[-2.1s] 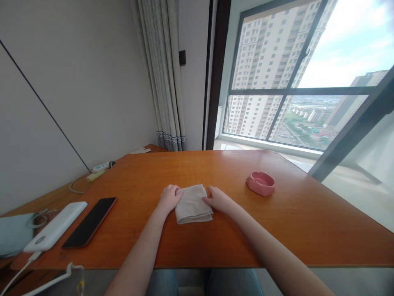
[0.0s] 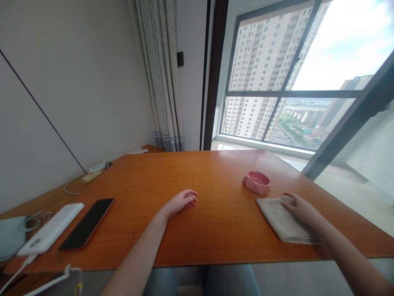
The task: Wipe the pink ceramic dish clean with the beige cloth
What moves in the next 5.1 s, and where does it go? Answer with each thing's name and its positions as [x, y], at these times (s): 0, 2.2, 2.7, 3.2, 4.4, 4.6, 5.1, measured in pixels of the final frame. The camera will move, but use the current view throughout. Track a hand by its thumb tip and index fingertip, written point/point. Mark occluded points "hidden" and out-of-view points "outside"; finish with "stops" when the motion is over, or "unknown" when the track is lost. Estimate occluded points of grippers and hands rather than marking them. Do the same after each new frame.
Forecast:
pink ceramic dish: [257, 183] [257, 183] [203, 189] [155, 183] [132, 187] stops
beige folded cloth: [287, 220] [284, 216] [284, 216] [284, 216] [251, 203] [246, 201] [149, 213]
left hand: [196, 197]/[197, 195] [197, 204]/[198, 205] [203, 217]/[204, 192] [159, 196]/[154, 192] [146, 195]/[147, 190] [178, 211]/[179, 212] [145, 208]/[141, 197]
right hand: [282, 200]/[284, 193] [254, 186]/[260, 187] [206, 200]/[211, 196] [209, 210]/[206, 200] unknown

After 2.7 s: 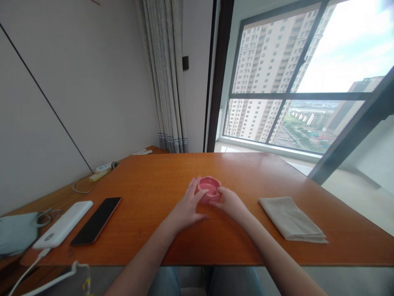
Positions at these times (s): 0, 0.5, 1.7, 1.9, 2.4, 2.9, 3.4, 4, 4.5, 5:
pink ceramic dish: [209, 190] [161, 183] [140, 187] stops
beige folded cloth: [291, 219] [291, 219] [257, 205] [252, 203] [157, 212] [133, 219] stops
left hand: [209, 218]/[210, 193] [166, 196]/[160, 192] [153, 194]/[154, 190] [184, 211]/[185, 212] [152, 207]/[148, 197] [122, 216]/[117, 208] [195, 200]/[198, 197] [202, 200]/[201, 203] [199, 196]/[199, 200] [148, 186]/[143, 182]
right hand: [212, 201]/[216, 198] [215, 212]/[211, 202] unknown

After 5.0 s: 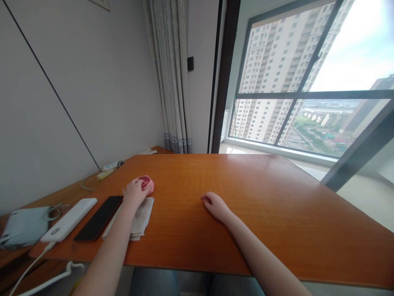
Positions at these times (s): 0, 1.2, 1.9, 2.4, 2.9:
pink ceramic dish: [142, 187] [203, 198] stops
beige folded cloth: [132, 219] [132, 219] [132, 219] [133, 219] [181, 211]
left hand: [149, 185]/[145, 181] [210, 212]/[206, 208] [158, 191]/[164, 183] [138, 203]/[142, 203] [175, 196]/[181, 196]
right hand: [205, 200]/[200, 200] [211, 192]/[208, 184] [213, 186]/[211, 182] [216, 185]/[212, 184] [202, 194]/[196, 186]

